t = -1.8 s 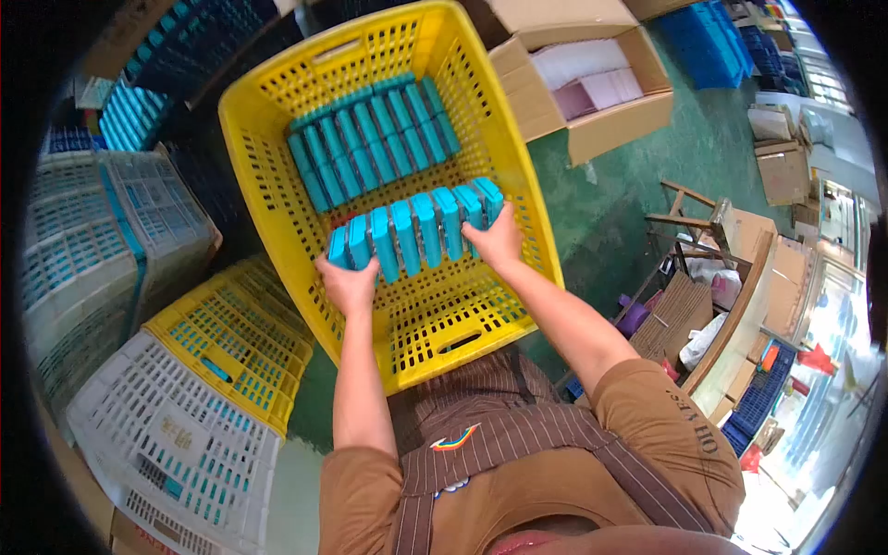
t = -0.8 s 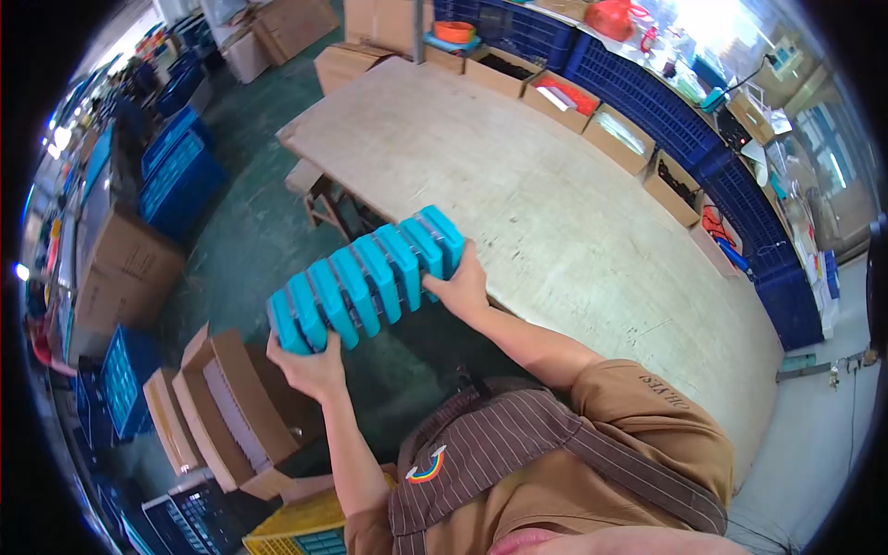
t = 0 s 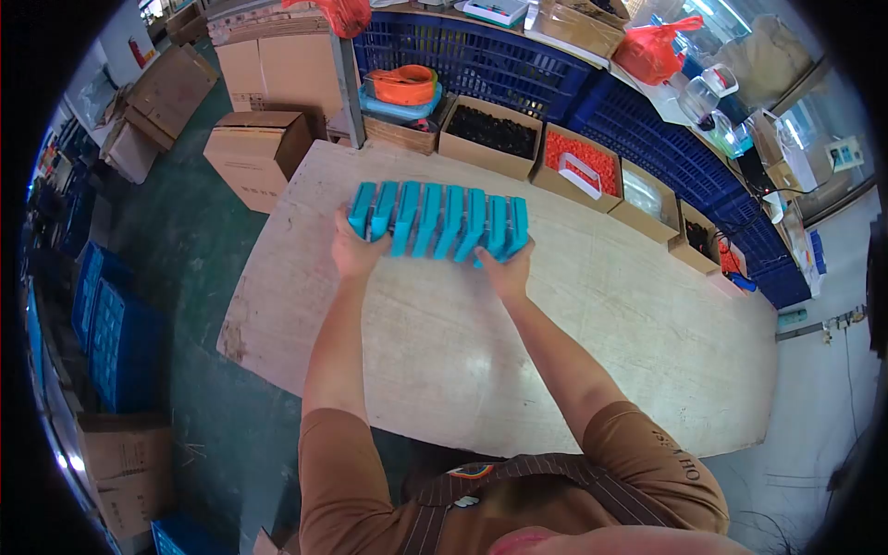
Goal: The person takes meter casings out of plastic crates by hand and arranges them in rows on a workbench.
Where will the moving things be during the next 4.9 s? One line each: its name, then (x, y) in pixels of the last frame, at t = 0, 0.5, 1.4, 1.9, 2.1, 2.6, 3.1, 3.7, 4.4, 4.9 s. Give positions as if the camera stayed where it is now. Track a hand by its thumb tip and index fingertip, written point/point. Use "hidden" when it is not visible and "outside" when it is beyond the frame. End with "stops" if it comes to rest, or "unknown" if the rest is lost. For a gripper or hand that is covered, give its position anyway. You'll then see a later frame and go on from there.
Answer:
row of teal meter casings: (438, 221) (411, 194) (403, 281) stops
left hand: (388, 235)/(346, 205) (352, 212)/(314, 179) outside outside outside outside outside outside outside outside
right hand: (482, 249)/(518, 230) (497, 348)/(503, 314) (545, 411)/(537, 397) (493, 514)/(483, 512) outside outside outside outside outside outside

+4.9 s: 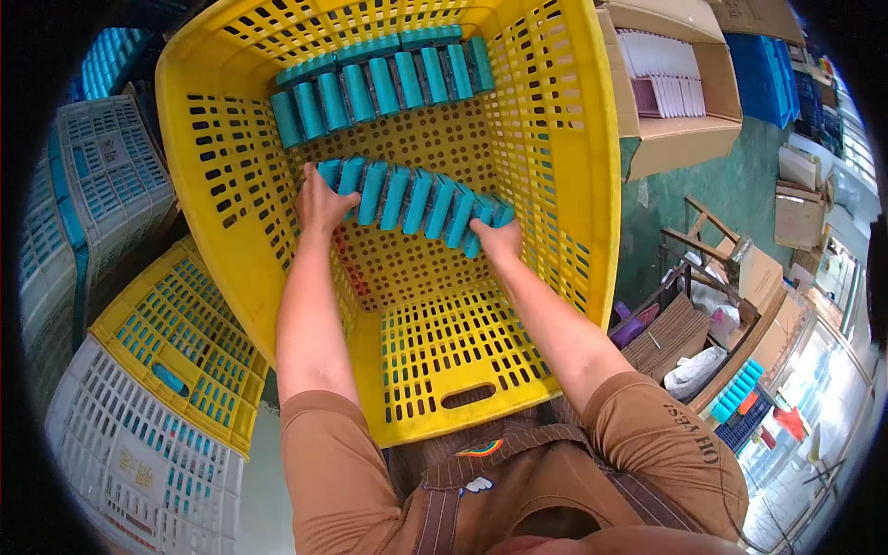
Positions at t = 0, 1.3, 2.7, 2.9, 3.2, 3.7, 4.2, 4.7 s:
row of teal meter casings: (413, 200) (791, 461) (751, 397) (753, 400) (763, 411) stops
right hand: (473, 225)/(499, 215) (745, 458)/(750, 444) (740, 451)/(742, 452) (738, 448)/(738, 451) (729, 449)/(729, 455) (705, 473)/(713, 468) (700, 496)/(702, 489) outside

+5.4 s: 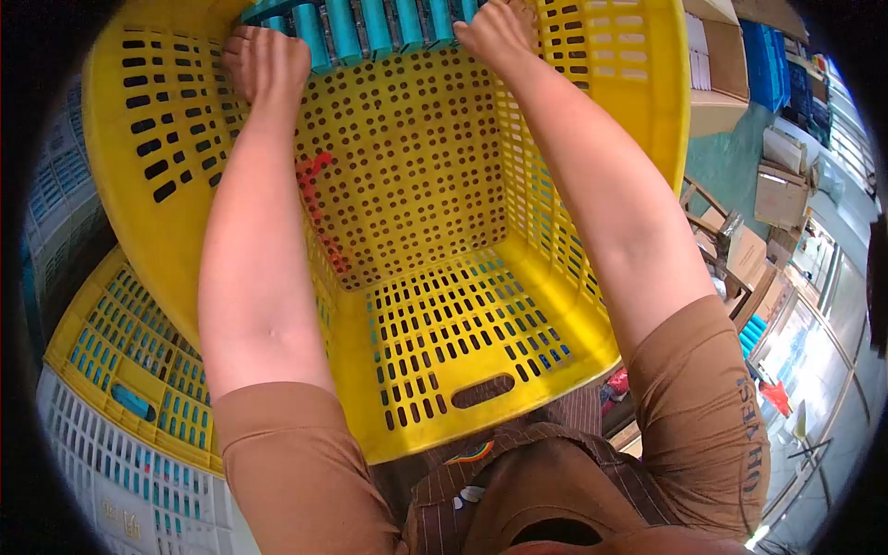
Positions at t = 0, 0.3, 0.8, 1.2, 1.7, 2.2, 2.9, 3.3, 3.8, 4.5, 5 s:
row of teal meter casings: (377, 26) (377, 22) (385, 46) (386, 94) (425, 156) (439, 194) (782, 473) (724, 464) (695, 442) stops
left hand: (285, 42)/(252, 37) (289, 49)/(249, 31) (293, 54)/(252, 30) (307, 78)/(280, 63) (360, 121)/(332, 68) (327, 153)/(252, 69) unknown
right hand: (463, 43)/(468, 26) (459, 30)/(477, 39) (466, 60)/(500, 47) (447, 130)/(492, 122) (468, 203)/(501, 200) (489, 256)/(523, 233) (736, 456)/(749, 435) (679, 473)/(674, 475) (647, 471)/(648, 478) (628, 449)/(628, 450) unknown

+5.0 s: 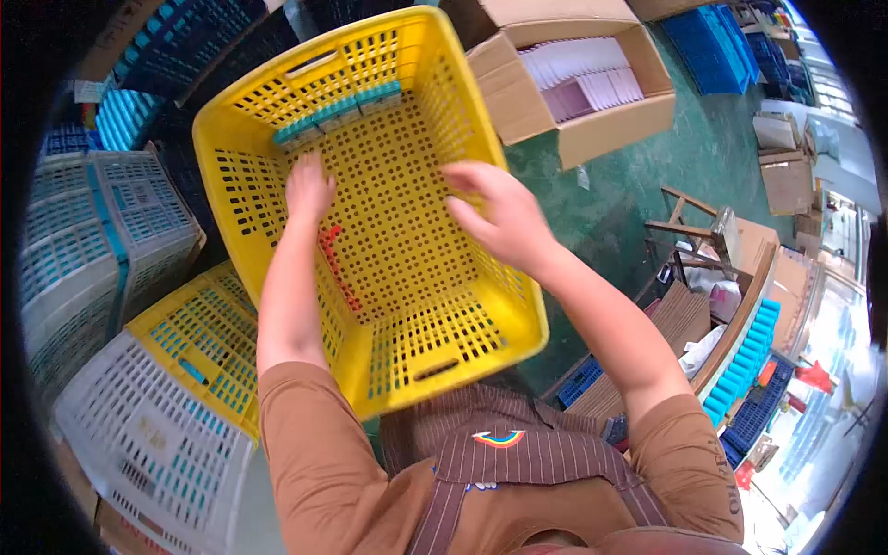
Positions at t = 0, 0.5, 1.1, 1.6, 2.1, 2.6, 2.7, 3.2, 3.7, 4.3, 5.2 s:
pair of teal meter casings: (316, 122) (319, 123) (357, 194) (551, 331) (708, 395) (701, 394) (704, 396) stops
single teal meter casing: (379, 96) (375, 99) (396, 213) (668, 386) (671, 456) (677, 443) (678, 440) (678, 440) (678, 440) (678, 440) hidden
yellow plastic crate: (372, 215) (372, 215) (372, 215) (372, 215) (372, 215) (372, 215) (372, 215) (372, 215) (397, 254) (408, 280) (790, 250)
left hand: (329, 175)/(315, 152) (324, 132)/(320, 111) (347, 180)/(338, 190) (536, 333)/(522, 308) (729, 398)/(717, 395) (709, 407)/(706, 390) (707, 416)/(711, 393) (484, 381)/(465, 371) (413, 374)/(417, 365) (336, 356)/(338, 338) (763, 350)/(764, 328)
right hand: (460, 206)/(459, 173) (397, 111)/(380, 96) (411, 224)/(422, 207) (678, 406)/(678, 390) (672, 464)/(660, 465) (674, 447)/(667, 446) (670, 451)/(664, 448) (641, 416)/(637, 407) (498, 377)/(495, 364) (519, 373)/(518, 363) (764, 341)/(752, 326)

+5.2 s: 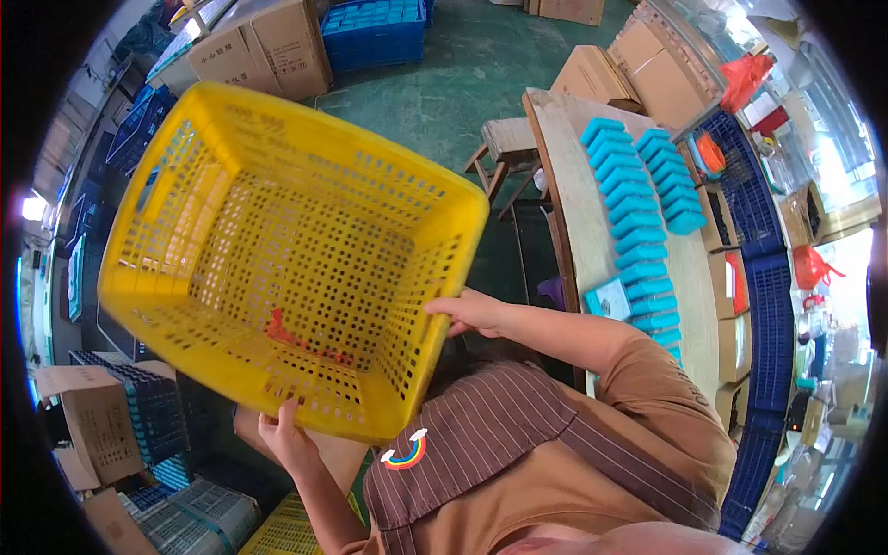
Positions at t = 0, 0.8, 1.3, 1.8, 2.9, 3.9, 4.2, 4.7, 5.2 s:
yellow plastic crate: (296, 261) (406, 72) (453, 39) (491, 60) stops
thin brown board: (312, 451) (312, 451) (312, 451) (312, 451) (312, 451) (248, 458) (240, 469) (190, 500) (157, 455)
left hand: (288, 401)/(280, 386) (313, 133)/(317, 131) (310, 216)/(313, 220) (351, 153)/(352, 159) (413, 353)/(415, 352) (355, 425)/(366, 426) (344, 441)/(353, 439) (254, 511)/(256, 507) (216, 500)/(217, 497)
right hand: (426, 304)/(419, 301) (445, 91)/(447, 96) (481, 28)/(477, 48) (430, 46)/(430, 51) (229, 223)/(234, 238) (188, 454)/(199, 463) (235, 394)/(244, 397) (244, 350)/(250, 352) (253, 324)/(257, 324)

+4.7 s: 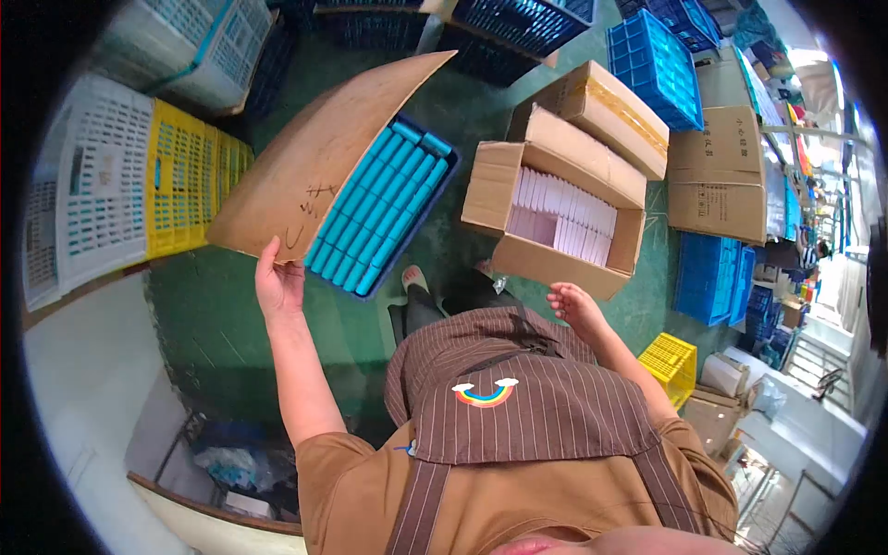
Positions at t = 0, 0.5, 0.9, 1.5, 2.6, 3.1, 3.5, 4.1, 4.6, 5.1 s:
thin brown board: (316, 160) (440, 155) (670, 195) (731, 257) (762, 192) (764, 142) (763, 97) (727, 91) (722, 86) (726, 80)
left hand: (275, 245)/(275, 229) (382, 318)/(355, 269) (693, 305)/(679, 264) (762, 281)/(757, 271) (769, 225)/(762, 218) (718, 141)/(713, 139) (717, 93)/(711, 91) (736, 158)/(731, 161) (745, 151)/(741, 153) (741, 160)/(737, 162)
right hand: (562, 290)/(553, 288) (592, 318)/(585, 312) (653, 361)/(649, 356) (706, 353)/(713, 346) (762, 199)/(760, 198) (781, 150)/(780, 149) (779, 109)/(779, 108) (736, 90)/(736, 90) (732, 89)/(732, 88) (729, 95)/(727, 91)

